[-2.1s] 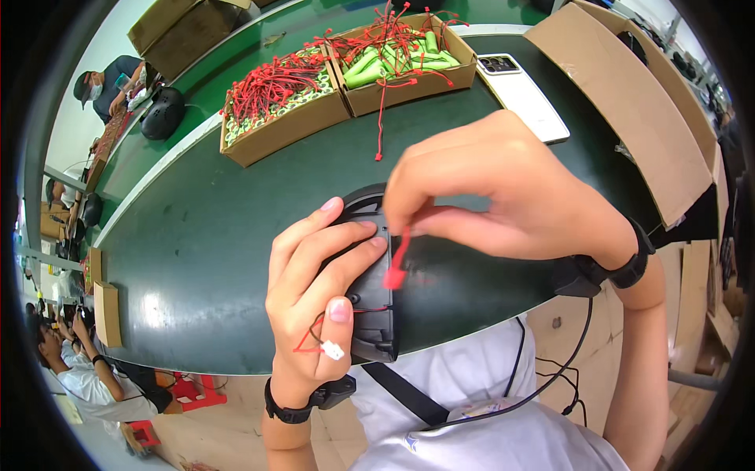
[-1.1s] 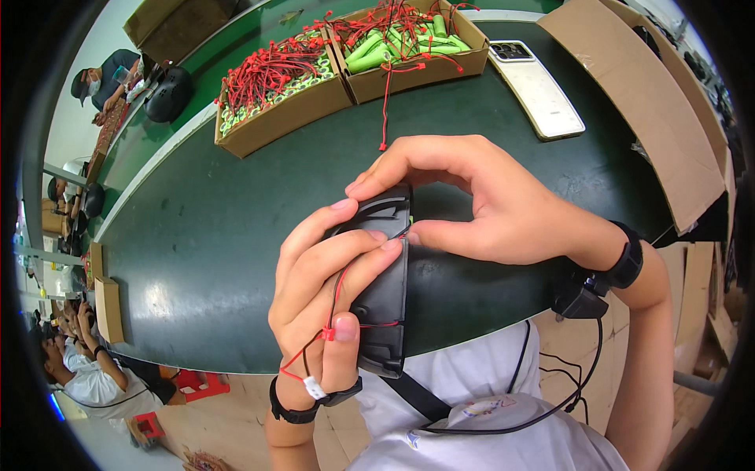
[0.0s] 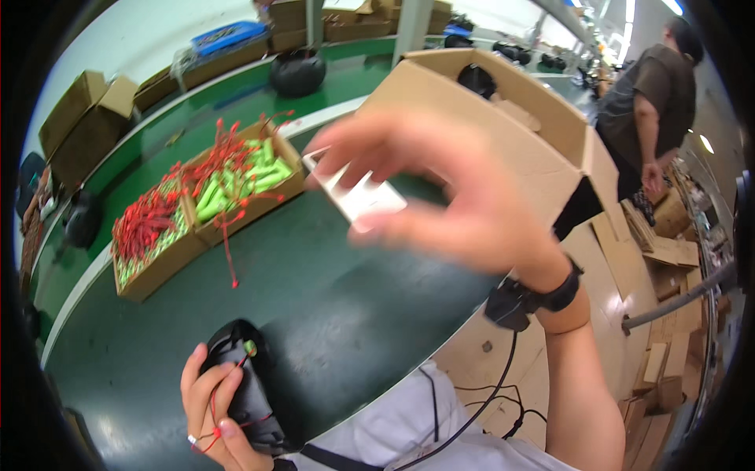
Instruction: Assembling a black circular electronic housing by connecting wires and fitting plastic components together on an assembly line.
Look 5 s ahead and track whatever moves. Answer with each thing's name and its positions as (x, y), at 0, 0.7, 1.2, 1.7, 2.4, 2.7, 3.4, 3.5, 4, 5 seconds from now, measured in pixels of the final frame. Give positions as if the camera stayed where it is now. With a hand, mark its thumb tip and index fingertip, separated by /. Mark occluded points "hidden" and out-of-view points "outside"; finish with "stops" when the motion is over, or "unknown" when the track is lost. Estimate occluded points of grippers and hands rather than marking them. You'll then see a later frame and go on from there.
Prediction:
black housing half with red wires: (248, 389) (252, 393) (268, 383) (258, 387) (270, 388) (270, 386) (282, 386) (282, 385) (285, 385) (279, 394)
plain black housing half: (477, 80) (485, 74) (487, 32) (312, 378) (298, 380) (303, 376) (322, 373) (320, 373) (319, 374) (304, 381)
left hand: (226, 422)/(239, 376) (236, 414)/(244, 368) (256, 401)/(256, 356) (248, 401)/(254, 354) (255, 400)/(274, 359) (252, 398)/(274, 360) (267, 405)/(280, 361) (269, 404)/(280, 359) (273, 403)/(283, 359) (263, 416)/(285, 369)
right hand: (370, 209)/(341, 142) (463, 101)/(468, 105) (501, 29)/(512, 29) (294, 324)/(299, 311) (239, 300)/(226, 336) (245, 270)/(233, 298) (324, 357)/(287, 294) (320, 355)/(284, 289) (323, 360)/(279, 290) (317, 312)/(268, 306)

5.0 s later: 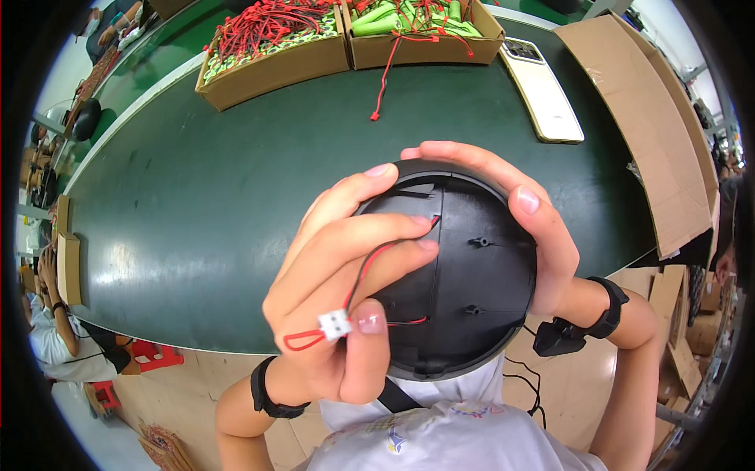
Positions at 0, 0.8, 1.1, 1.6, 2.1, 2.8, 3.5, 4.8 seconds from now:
black housing half with red wires: (408, 283) (351, 247) (318, 278) (292, 200) (173, 274) (309, 177) (390, 138) (384, 156)
plain black housing half: (484, 277) (434, 279) (405, 329) (364, 256) (224, 339) (340, 246) (414, 208) (416, 219)
left hand: (381, 313)/(419, 248) (426, 345)/(278, 165) (400, 386)/(267, 187) (402, 329)/(223, 183) (292, 361)/(103, 245) (286, 161)/(291, 110) (346, 129)/(365, 89) (351, 154)/(361, 99)
right hand: (515, 188)/(424, 157) (529, 150)/(432, 134) (516, 207)/(360, 153) (466, 136)/(358, 96) (332, 369)/(132, 212) (363, 316)/(291, 116) (511, 117)/(411, 81) (491, 125)/(426, 96)

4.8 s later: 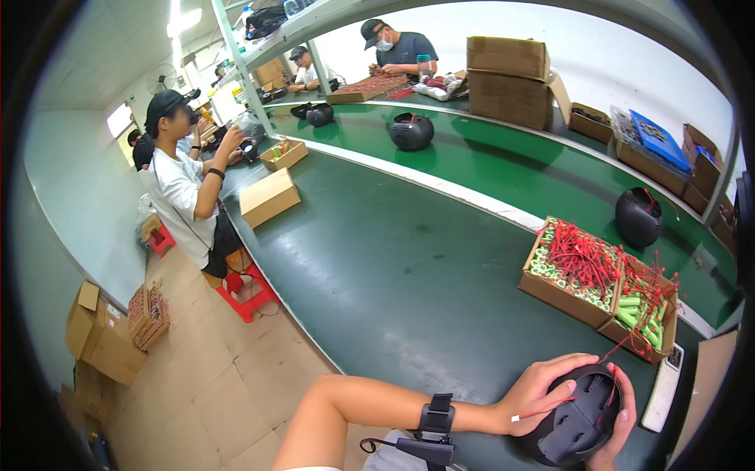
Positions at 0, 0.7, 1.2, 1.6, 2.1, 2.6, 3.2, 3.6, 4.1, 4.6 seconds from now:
black housing half with red wires: (580, 394) (589, 393) (588, 392) (596, 392) (588, 393) (584, 394) (581, 411) (571, 447) stops
plain black housing half: (566, 434) (561, 431) (565, 427) (576, 430) (565, 430) (563, 431) (554, 449) outside outside outside
red battery lead with connector: (616, 346) (616, 346) (616, 346) (616, 346) (616, 346) (616, 346) (616, 346) (612, 349) (679, 339) (676, 328)
left hand: (573, 386)/(595, 356) (564, 378)/(584, 356) (563, 372)/(578, 356) (561, 406)/(586, 363) (564, 378)/(580, 355) (565, 382)/(580, 355) (560, 409)/(580, 380) (545, 446)/(586, 424) (563, 438)/(587, 420) (549, 441)/(586, 422)
right hand: (630, 412)/(617, 370) (623, 412)/(611, 370) (615, 430)/(609, 368) (615, 454)/(617, 380) (623, 419)/(615, 369) (613, 417)/(610, 371) (601, 439)/(606, 392) (599, 391)/(601, 355) (685, 357)/(696, 314) (671, 354)/(682, 324)

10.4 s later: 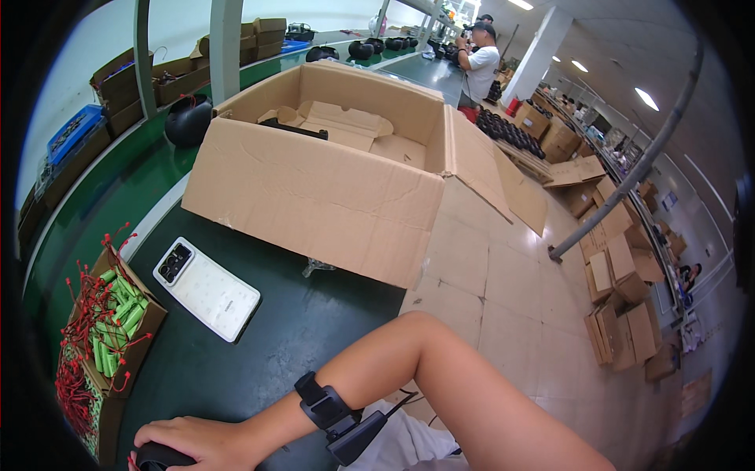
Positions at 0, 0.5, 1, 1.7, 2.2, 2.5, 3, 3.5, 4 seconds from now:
black housing half with red wires: (159, 457) (161, 458) outside outside (181, 469) outside (174, 469) outside outside
right hand: outside/(150, 446) outside/(150, 445) outside/(145, 437) (188, 468)/(155, 424) outside/(147, 396) outside/(143, 406) outside/(142, 436) outside/(145, 462) outside/(141, 466)

